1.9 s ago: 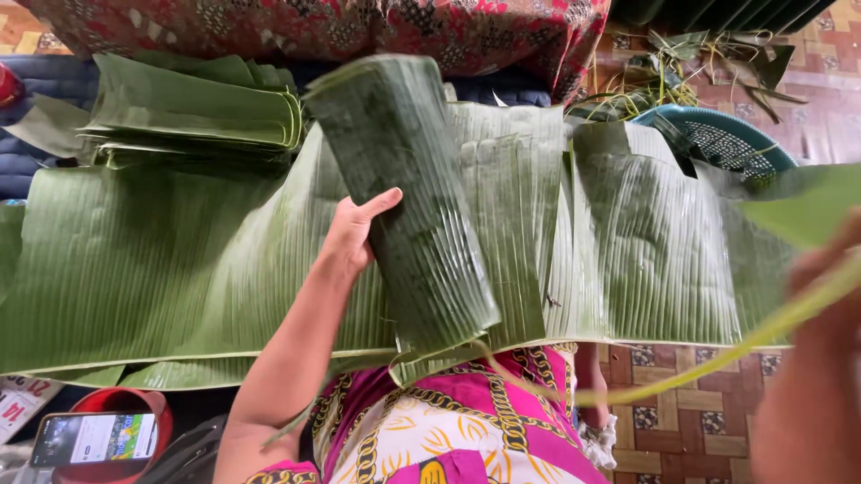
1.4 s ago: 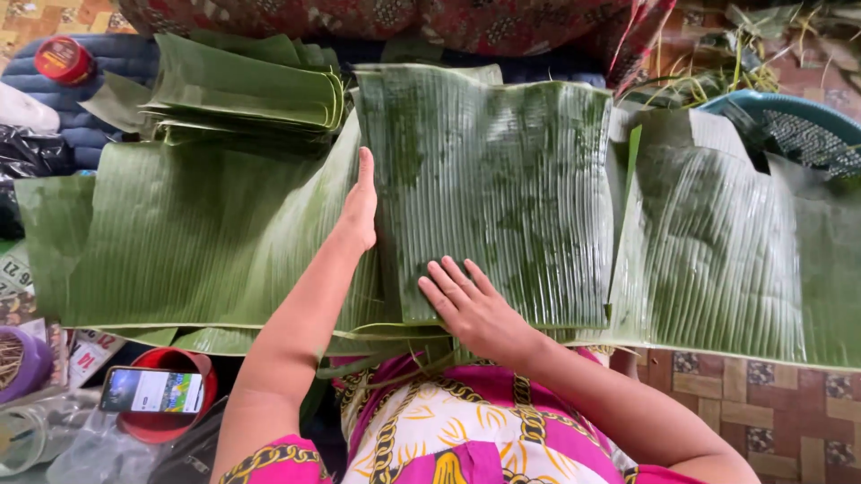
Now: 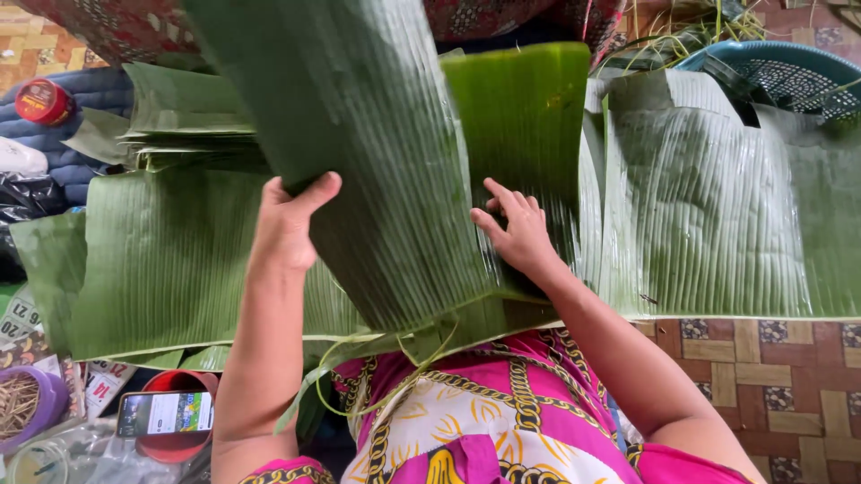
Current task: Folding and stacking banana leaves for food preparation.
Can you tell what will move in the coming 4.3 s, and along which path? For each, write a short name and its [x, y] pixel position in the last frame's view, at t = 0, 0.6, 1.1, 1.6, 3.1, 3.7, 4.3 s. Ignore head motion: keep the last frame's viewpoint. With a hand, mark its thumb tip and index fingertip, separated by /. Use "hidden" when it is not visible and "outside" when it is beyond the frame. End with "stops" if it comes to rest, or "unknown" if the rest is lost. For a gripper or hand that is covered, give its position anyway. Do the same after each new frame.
folded dark green banana leaf pieces: [377, 168] [183, 133] [389, 173] [344, 171] [189, 127] [207, 109] [215, 102]
thin curling leaf rib strip: [383, 352] [433, 273] [398, 335] [377, 357] [487, 175] [448, 99] [448, 99]
left hand: [349, 175]/[336, 164] [122, 136]/[128, 126] [334, 155]/[363, 158] [329, 170]/[324, 169] [182, 129]/[185, 124] unknown
right hand: [476, 217]/[487, 187] [554, 282]/[527, 243] [446, 295]/[405, 273] [500, 268]/[491, 230] [380, 255]/[374, 234] [456, 288]/[444, 276] [518, 348]/[471, 270]

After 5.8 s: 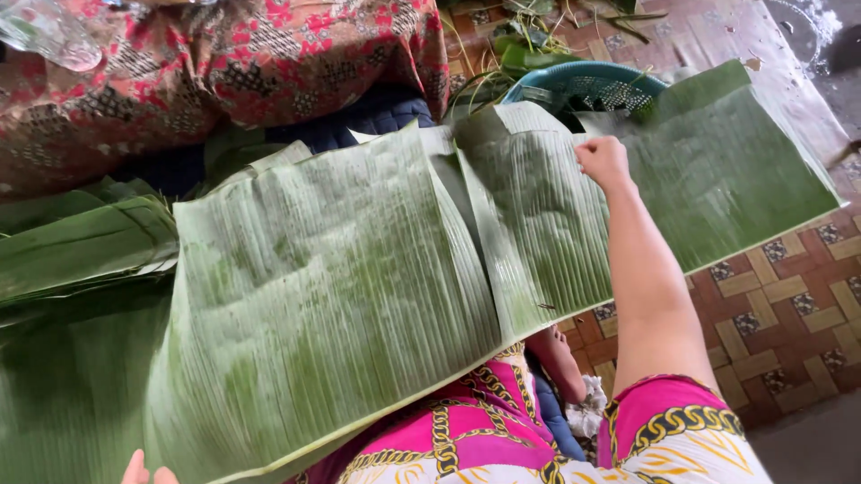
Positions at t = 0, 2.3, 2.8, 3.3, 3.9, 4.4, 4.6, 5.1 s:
long banana leaf: [363, 282] [427, 235] [428, 225] [556, 218] [433, 231] [391, 271] stops

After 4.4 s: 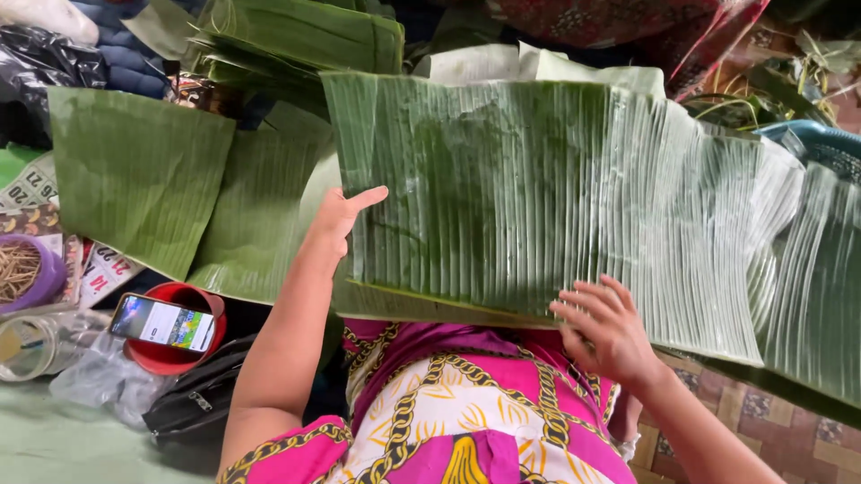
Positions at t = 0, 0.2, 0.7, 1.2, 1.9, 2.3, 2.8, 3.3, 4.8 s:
long banana leaf: [565, 208] [574, 211] [564, 210] [566, 211] [588, 213] [586, 213] [585, 207] [581, 197] [577, 187]
left hand: [383, 194]/[353, 195] [383, 199]/[363, 197] [371, 188]/[364, 185] [355, 194]/[350, 196] [384, 171]/[368, 169] [413, 176]/[380, 188] [405, 175]/[367, 196] [417, 182]/[394, 196] [417, 141]/[406, 144]
right hand: [563, 319]/[552, 306] [511, 249]/[513, 244] [462, 217]/[478, 216] [461, 218]/[476, 218] [498, 206]/[513, 208] [491, 213]/[505, 215] [485, 211]/[501, 214] [471, 207]/[488, 211] [488, 325]/[466, 274]

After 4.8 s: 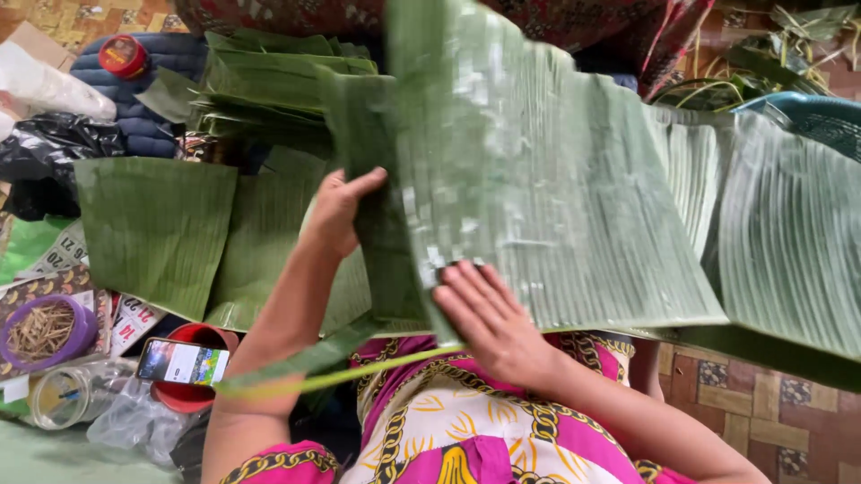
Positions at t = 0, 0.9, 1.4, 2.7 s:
long banana leaf: [538, 195] [511, 206] [505, 202] [469, 173]
left hand: [388, 171]/[381, 175] [380, 220]/[371, 220] [395, 204]/[391, 203] [372, 168]/[369, 163]
right hand: [465, 335]/[440, 289] [495, 249]/[511, 246] [489, 251]/[509, 250] [432, 331]/[399, 294]

